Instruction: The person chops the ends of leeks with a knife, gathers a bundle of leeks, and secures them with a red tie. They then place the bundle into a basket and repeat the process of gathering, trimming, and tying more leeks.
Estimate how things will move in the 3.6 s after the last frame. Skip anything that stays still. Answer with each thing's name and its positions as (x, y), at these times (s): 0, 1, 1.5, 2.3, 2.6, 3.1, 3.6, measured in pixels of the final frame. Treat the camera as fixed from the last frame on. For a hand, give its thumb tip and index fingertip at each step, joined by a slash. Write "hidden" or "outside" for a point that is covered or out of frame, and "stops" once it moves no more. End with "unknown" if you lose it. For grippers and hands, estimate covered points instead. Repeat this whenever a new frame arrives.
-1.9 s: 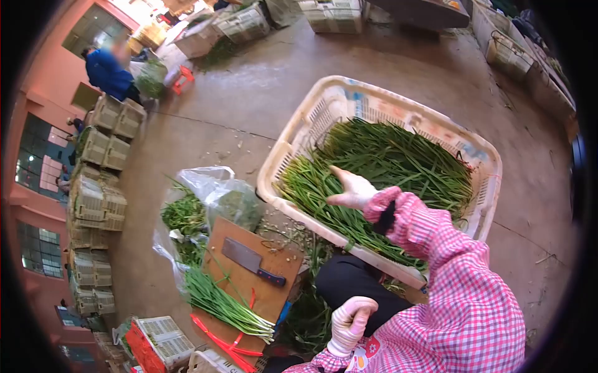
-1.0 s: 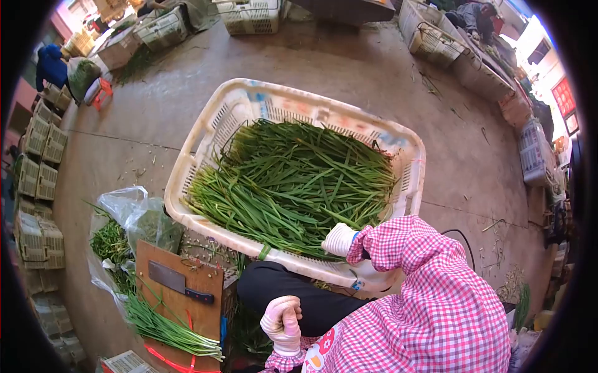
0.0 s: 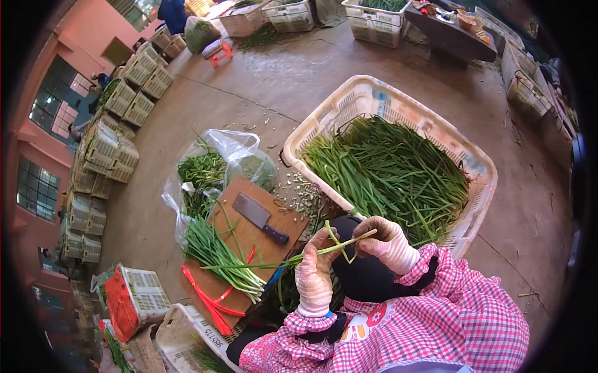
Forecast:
single green leek: (322, 251) (219, 324) (221, 328) hidden hidden hidden hidden
left hand: (307, 248)/(325, 232) (202, 326)/(210, 306) (233, 325)/(248, 321) (220, 282)/(221, 282) (212, 274)/(221, 274) (371, 247)/(371, 253) (390, 245)/(388, 245)
right hand: (360, 243)/(356, 233) (270, 320)/(257, 300) (270, 333)/(274, 328) (313, 313)/(314, 316) (312, 329)/(307, 326) (427, 204)/(433, 181) (439, 201)/(458, 181)

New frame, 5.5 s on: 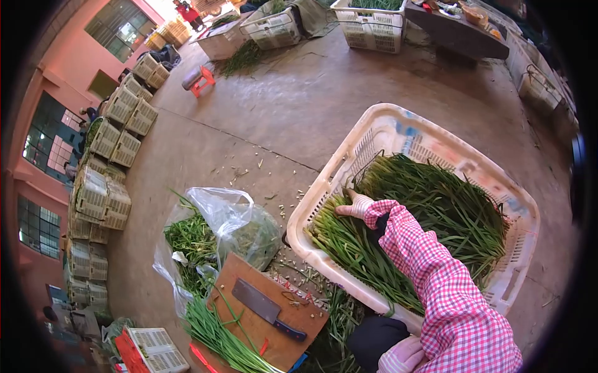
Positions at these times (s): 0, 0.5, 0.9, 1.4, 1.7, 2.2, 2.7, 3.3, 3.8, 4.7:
thick bunch of leeks: hidden (359, 246) (363, 248) (402, 280) (396, 301) (382, 332) (379, 327) (310, 370) outside hidden
right hand: (337, 212)/(348, 190) (322, 225)/(329, 211) (333, 223)/(332, 208) (379, 269)/(380, 249) (381, 317)/(386, 292) outside/(375, 317) (363, 277)/(349, 259) (378, 268)/(366, 223) outside outside

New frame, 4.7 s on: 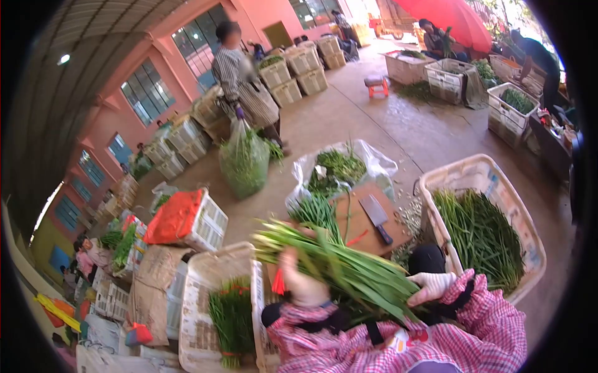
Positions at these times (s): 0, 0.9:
thick bunch of leeks: (338, 267) (307, 300)
left hand: (287, 249)/(298, 230) (253, 313)/(254, 283)
right hand: (407, 302)/(395, 292) (335, 300)/(294, 290)

